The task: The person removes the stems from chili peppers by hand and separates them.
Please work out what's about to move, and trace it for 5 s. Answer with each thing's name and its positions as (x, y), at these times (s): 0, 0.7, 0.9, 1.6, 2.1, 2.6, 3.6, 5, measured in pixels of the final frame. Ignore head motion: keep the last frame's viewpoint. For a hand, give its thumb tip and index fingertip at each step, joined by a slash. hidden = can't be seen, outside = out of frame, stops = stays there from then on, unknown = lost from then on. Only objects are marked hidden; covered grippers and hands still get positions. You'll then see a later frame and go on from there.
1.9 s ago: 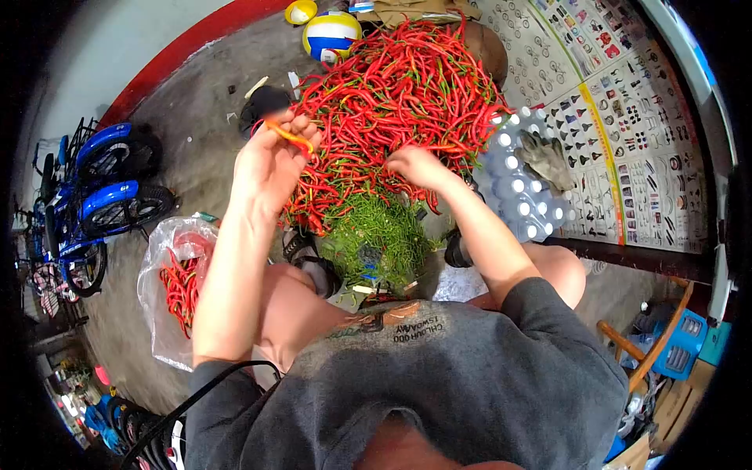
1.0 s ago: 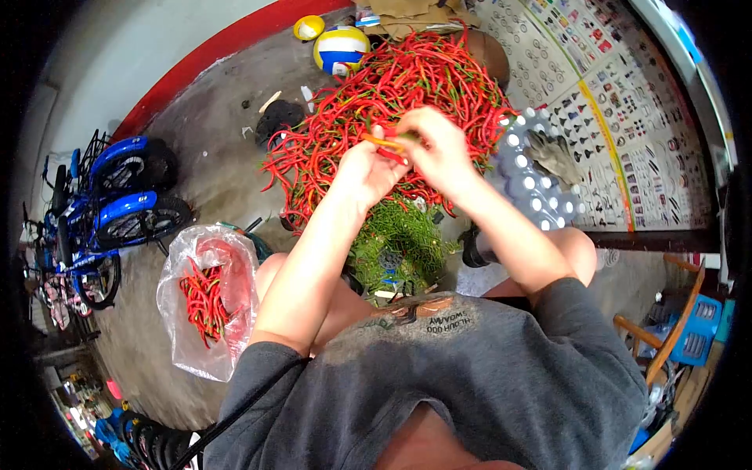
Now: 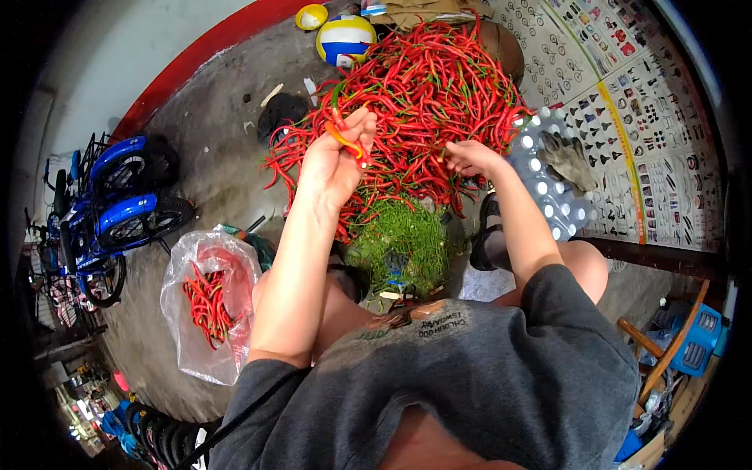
bunch of red and orange chili peppers: (344, 136) (345, 135) (346, 132) (343, 137) (348, 126) (366, 139) (369, 130) (340, 145)
long curved red chili pepper: hidden hidden hidden hidden (379, 114) (373, 147) (382, 108) hidden
left hand: (354, 124)/(364, 111) (347, 123)/(357, 114) (346, 121)/(356, 112) (344, 124)/(354, 115) (347, 113)/(353, 97) (370, 126)/(381, 125) (373, 118)/(372, 120) (339, 110)/(355, 125)
right hand: (446, 147)/(446, 157) (445, 122)/(435, 123) (460, 124)/(463, 122) (448, 126)/(440, 126) (413, 151)/(424, 153) (397, 231)/(389, 224) (390, 152)/(393, 141) (414, 222)/(395, 198)

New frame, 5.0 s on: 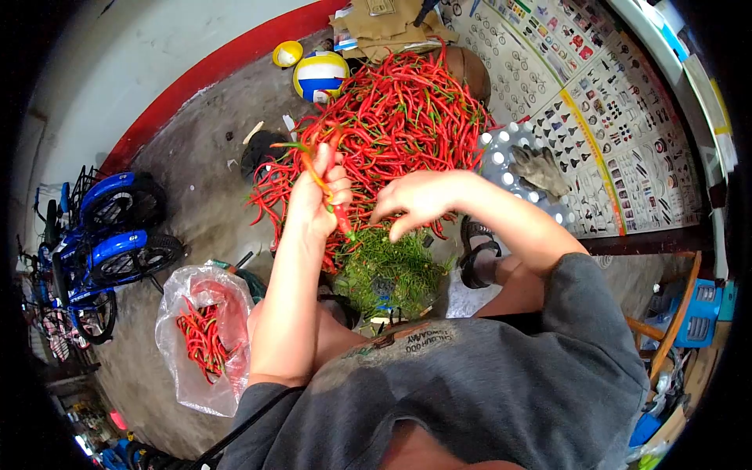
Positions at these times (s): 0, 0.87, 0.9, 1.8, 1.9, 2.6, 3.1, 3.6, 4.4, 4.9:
bunch of red and orange chili peppers: (322, 176) (297, 176) (297, 177) (337, 160) (338, 159) (323, 161) (321, 161) (292, 169) (290, 181) (330, 165)
left hand: (319, 144)/(334, 157) (301, 156)/(309, 164) (300, 155)/(309, 163) (341, 139)/(349, 138) (343, 139)/(350, 139) (326, 138)/(328, 135) (326, 137)/(329, 135) (292, 138)/(291, 141) (308, 159)/(307, 155) (350, 149)/(347, 145)
right hand: (395, 242)/(375, 223) (440, 94)/(450, 94) (442, 90)/(452, 90) (376, 183)/(374, 168) (376, 181)/(376, 170) (378, 175)/(375, 180) (377, 194)/(370, 192) (401, 156)/(403, 151) (377, 153)/(377, 150) (386, 183)/(387, 182)

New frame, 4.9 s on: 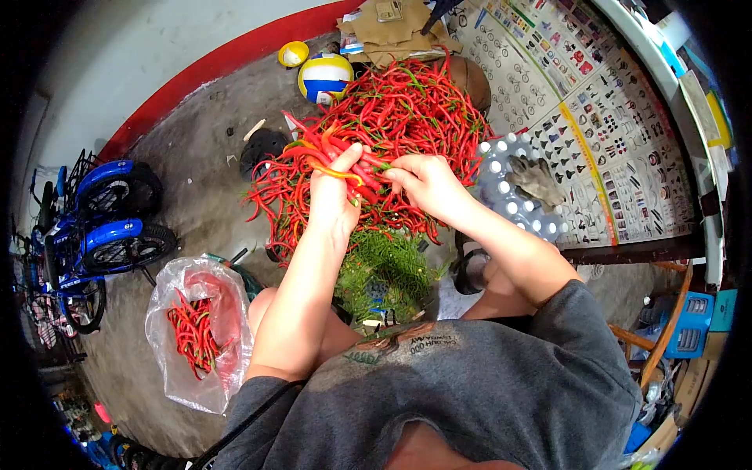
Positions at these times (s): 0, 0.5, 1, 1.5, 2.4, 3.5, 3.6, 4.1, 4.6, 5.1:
bunch of red and orange chili peppers: (337, 161) (352, 163) (306, 161) (302, 166) (362, 151) (383, 135) (348, 130) (375, 155) (366, 168) (382, 167)
left hand: (358, 147)/(354, 143) (371, 149)/(369, 145) (324, 144)/(323, 142) (318, 148)/(319, 147) (385, 152)/(382, 142) (393, 150)/(376, 129) (373, 135)/(356, 113) (386, 139)/(402, 126) (377, 147)/(386, 140) (400, 173)/(401, 161)
right hand: (391, 181)/(391, 181) (405, 213)/(398, 212) (400, 118)/(426, 111) (426, 112)/(435, 109) (392, 162)/(385, 133) (434, 138)/(445, 164) (428, 153)/(435, 193) (405, 163)/(404, 158) (412, 178)/(406, 168) (398, 243)/(391, 237)

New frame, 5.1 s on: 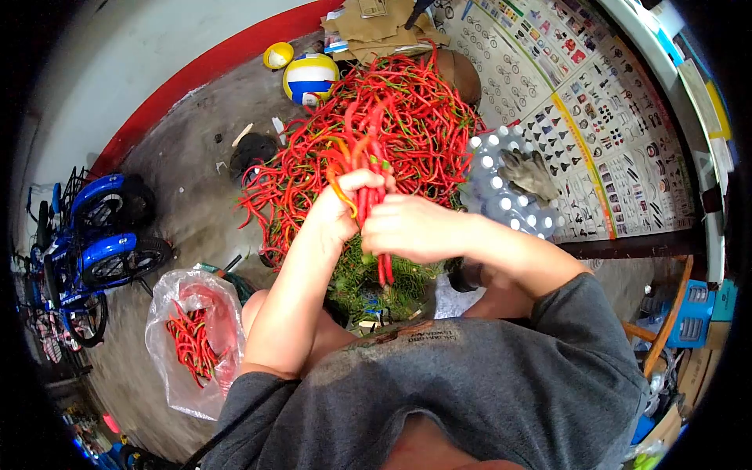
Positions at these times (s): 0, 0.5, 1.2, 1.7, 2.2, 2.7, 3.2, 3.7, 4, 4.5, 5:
bunch of red and orange chili peppers: (362, 174) (320, 169) (304, 181) (292, 180) (318, 169) (301, 164) (302, 151) (301, 155) (325, 175) (309, 163) (235, 179)
left hand: (380, 180)/(382, 166) (337, 154)/(333, 155) (315, 160)/(314, 157) (295, 157)/(295, 155) (316, 150)/(341, 140) (327, 159)/(321, 149) (348, 167)/(336, 157) (331, 157)/(324, 150) (339, 169)/(345, 166) (327, 158)/(329, 152) (228, 162)/(237, 155)
right hand: (381, 253)/(374, 247) (462, 124)/(467, 121) (470, 97)/(473, 91) (449, 69)/(458, 72) (364, 193)/(362, 186) (357, 202)/(356, 184) (362, 194)/(364, 184) (360, 197)/(365, 187) (363, 208)/(366, 198) (359, 189)/(363, 180) (365, 179)/(354, 180)

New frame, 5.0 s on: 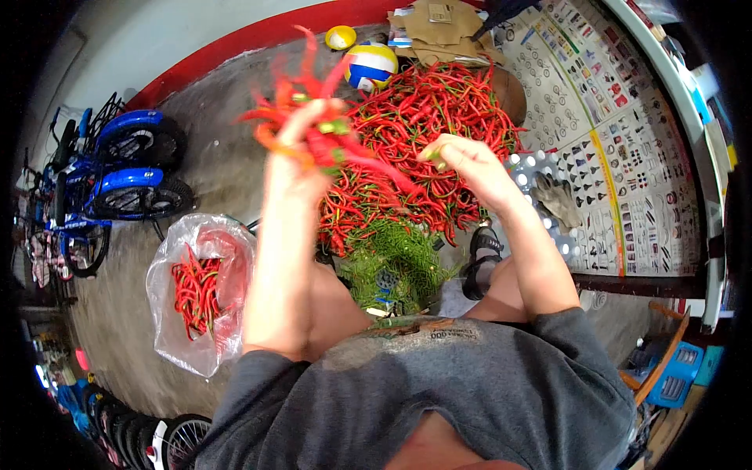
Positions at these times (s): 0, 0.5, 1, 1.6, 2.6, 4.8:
bunch of red and orange chili peppers: (315, 123) (195, 287) stops
small bunch of red chili peppers: hidden hidden hidden hidden (371, 166) (343, 186)
left hand: (316, 103)/(324, 102) (195, 306)/(183, 291) (184, 324)/(168, 306) (379, 179)/(379, 175) (382, 170)/(376, 168) (348, 159)/(353, 162)
right hand: (438, 153)/(424, 155) (435, 197)/(432, 171) (447, 185)/(444, 173) (400, 167)/(403, 168) (410, 136)/(417, 144) (403, 159)/(405, 161)

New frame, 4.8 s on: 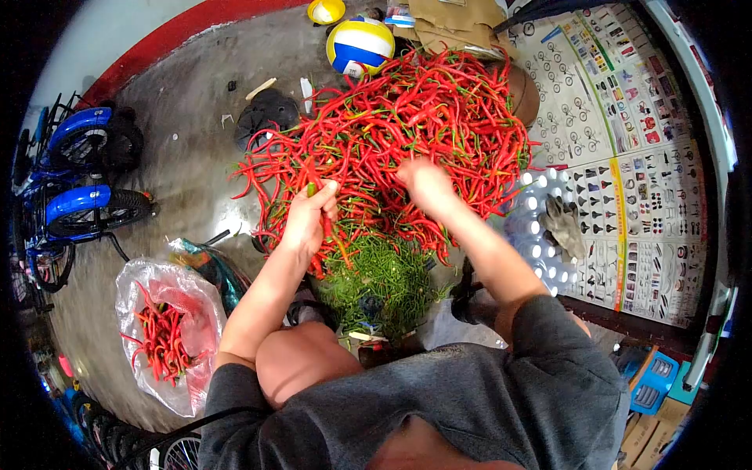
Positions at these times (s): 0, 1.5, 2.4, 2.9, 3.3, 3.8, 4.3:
left hand: (332, 184)/(339, 186) (333, 185)/(334, 201) (329, 187)/(329, 189) (343, 189)/(346, 190) (331, 189)/(336, 189) (335, 192)/(343, 192) (340, 189)/(342, 184)
right hand: (401, 178)/(403, 178) (420, 143)/(419, 141) (404, 153)/(408, 147) (363, 218)/(371, 212) (376, 198)/(378, 194) (398, 138)/(396, 135) (362, 209)/(368, 219)

